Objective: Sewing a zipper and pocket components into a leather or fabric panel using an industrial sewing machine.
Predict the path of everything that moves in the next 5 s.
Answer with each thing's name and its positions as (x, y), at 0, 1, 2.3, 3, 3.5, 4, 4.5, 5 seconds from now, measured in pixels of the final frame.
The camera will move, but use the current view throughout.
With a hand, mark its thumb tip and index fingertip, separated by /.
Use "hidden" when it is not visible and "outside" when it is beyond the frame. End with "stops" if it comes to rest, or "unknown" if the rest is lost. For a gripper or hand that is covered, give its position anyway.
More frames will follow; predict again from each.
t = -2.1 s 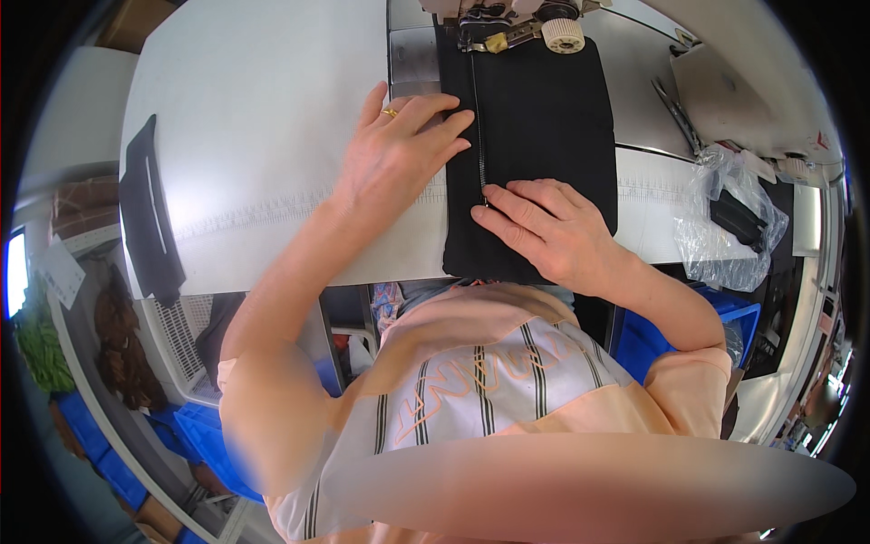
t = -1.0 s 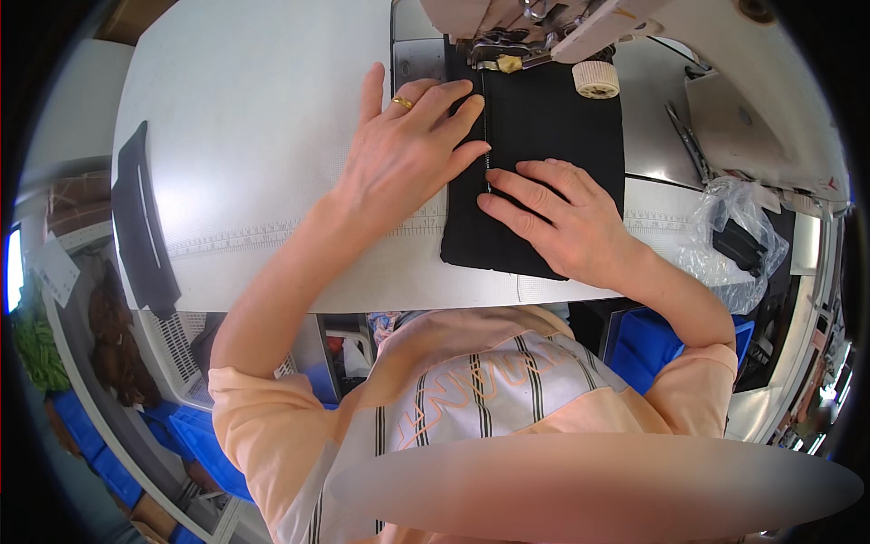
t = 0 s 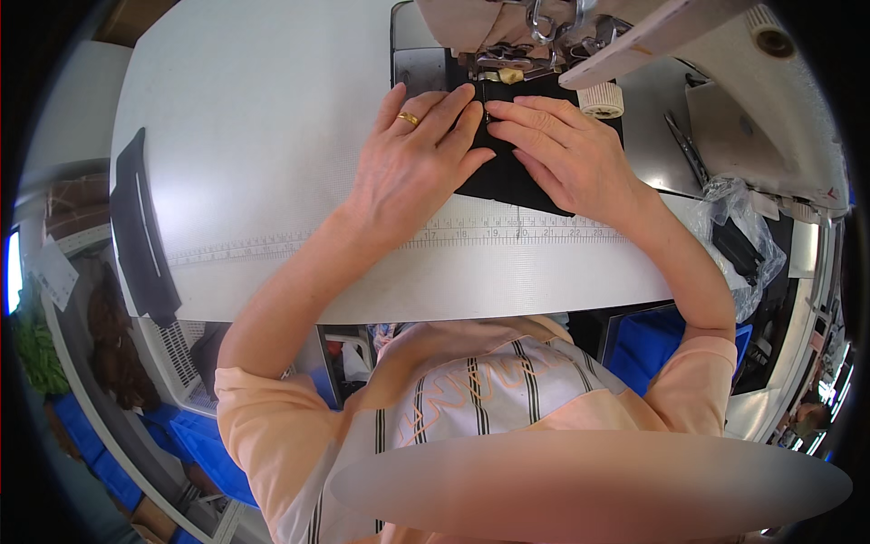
black fabric panel with zipper: (517, 98) (502, 106) (547, 112) (536, 156) (539, 163) (533, 152) stops
left hand: (475, 153)/(472, 109) (471, 131)/(472, 96) (483, 113)/(495, 86) (481, 154)/(472, 96) (478, 159)/(474, 102) (483, 147)/(478, 87) (481, 146)/(478, 87) (447, 82)/(441, 80)
right hand: (520, 153)/(502, 128) (509, 124)/(494, 96) (641, 41)/(642, 27) (576, 151)/(589, 155) (509, 114)/(500, 92) (526, 121)/(494, 85) (523, 115)/(495, 85) (527, 101)/(508, 78)

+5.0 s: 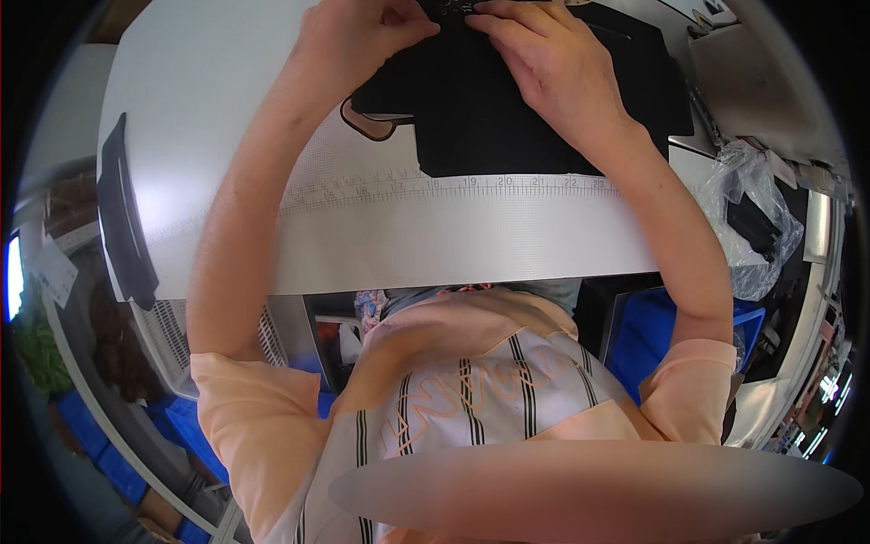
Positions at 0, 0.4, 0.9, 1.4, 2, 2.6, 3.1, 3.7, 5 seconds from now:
black fabric panel with zipper: (514, 92) (517, 93) (522, 90) (469, 191) (485, 304) (463, 296) (400, 271) (394, 258) (259, 380)
metal thread snips with black handle: (705, 117) (705, 117) (705, 117) (705, 117) (705, 117) (450, 137) (626, 92) (650, 115) (650, 115)
left hand: (419, 31)/(414, 30) (380, 16)/(362, 9) (449, 76)/(435, 39) (442, 83)/(462, 34) (499, 288)/(528, 243) (487, 281)/(504, 237) (309, 220)/(270, 194) (374, 219)/(351, 186) (260, 408)/(260, 408)
right hand: (506, 40)/(481, 15) (505, 51)/(481, 22) (511, 64)/(480, 30) (531, 177)/(530, 196) (689, 128)/(701, 114) (477, 143)/(487, 117) (626, 112)/(630, 64) (508, 246)/(522, 162) (395, 183)/(356, 137)

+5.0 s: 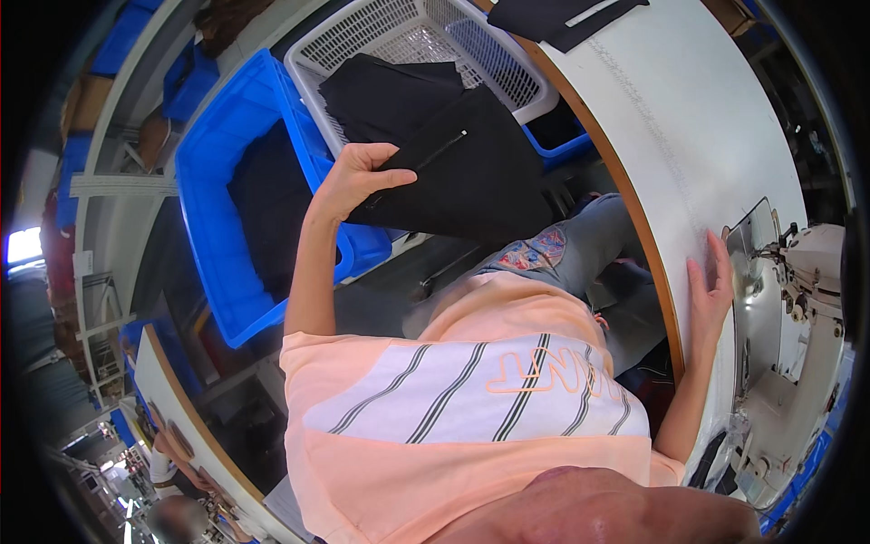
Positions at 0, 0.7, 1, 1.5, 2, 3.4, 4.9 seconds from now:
black fabric panel with zipper: (455, 170) (653, 277) (659, 285) (683, 253) (672, 252) (671, 244) (675, 257)
metal thread snips with black handle: (748, 362) (748, 362) (748, 362) (748, 362) (744, 372) (724, 296) (719, 306)
left hand: (410, 176)/(405, 175) (639, 240)/(640, 230) (649, 244)/(645, 234) (651, 224)/(654, 217) (709, 232)/(729, 235) (667, 293)/(694, 289) (693, 269)/(705, 277)
right hand: (694, 261)/(709, 233) (719, 279)/(709, 278) (721, 294)/(712, 283) (746, 355)/(757, 349) (741, 375)/(747, 369) (707, 302)/(718, 295) (700, 309)/(712, 308)

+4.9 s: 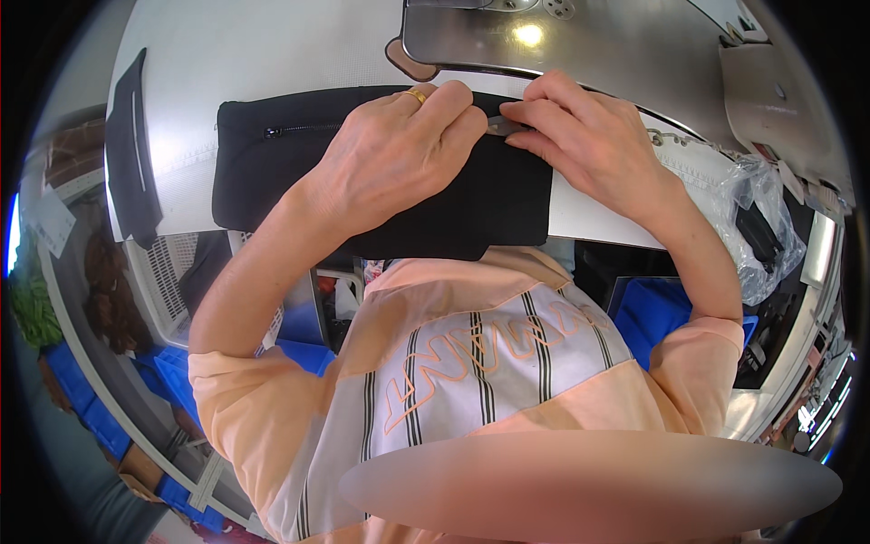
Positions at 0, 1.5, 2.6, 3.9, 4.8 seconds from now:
metal thread snips with black handle: (514, 126) (515, 124) (566, 125) (536, 131) (520, 126)
right hand: (513, 142)/(527, 119) (514, 136)/(531, 114) (557, 127)/(569, 111) (515, 136)/(545, 118) (496, 132)/(527, 110)

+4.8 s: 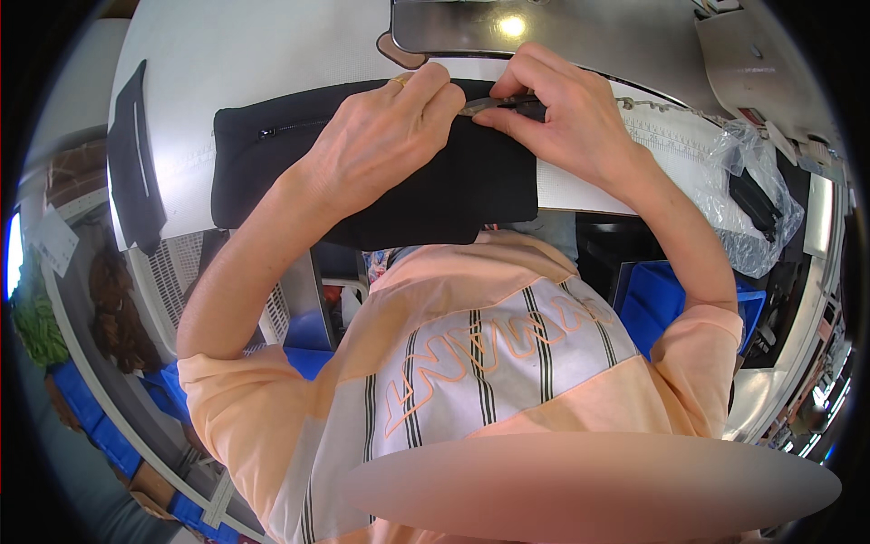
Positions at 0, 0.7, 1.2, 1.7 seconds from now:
black fabric panel with zipper: (381, 166) (376, 160) (393, 138) (449, 148)
metal thread snips with black handle: (503, 106) (632, 76) (665, 72) (670, 67)
left hand: (433, 109)/(437, 103) (373, 124)/(397, 103) (328, 107)/(308, 96) (357, 210)/(349, 151)
right hand: (483, 120)/(511, 97) (621, 92)/(631, 66) (489, 193)/(497, 123) (652, 82)/(652, 48)

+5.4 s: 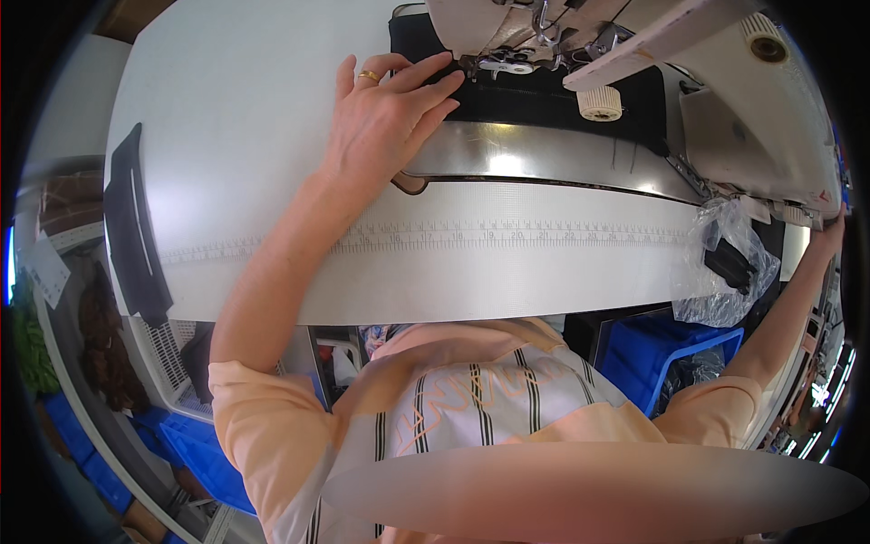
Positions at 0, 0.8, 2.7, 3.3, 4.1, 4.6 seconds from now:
black fabric panel with zipper: (523, 88) (522, 85) (548, 80) (528, 202) stops
left hand: (444, 106)/(450, 79) (441, 122)/(460, 95) (530, 204)/(550, 182) (502, 288)/(509, 265) (476, 180)/(467, 108) (472, 172)/(466, 111)
right hand: (834, 178)/(832, 159) (500, 103)/(482, 71) (831, 216)/(833, 203) (697, 192)/(699, 176) (511, 142)/(502, 92) (560, 153)/(564, 108)

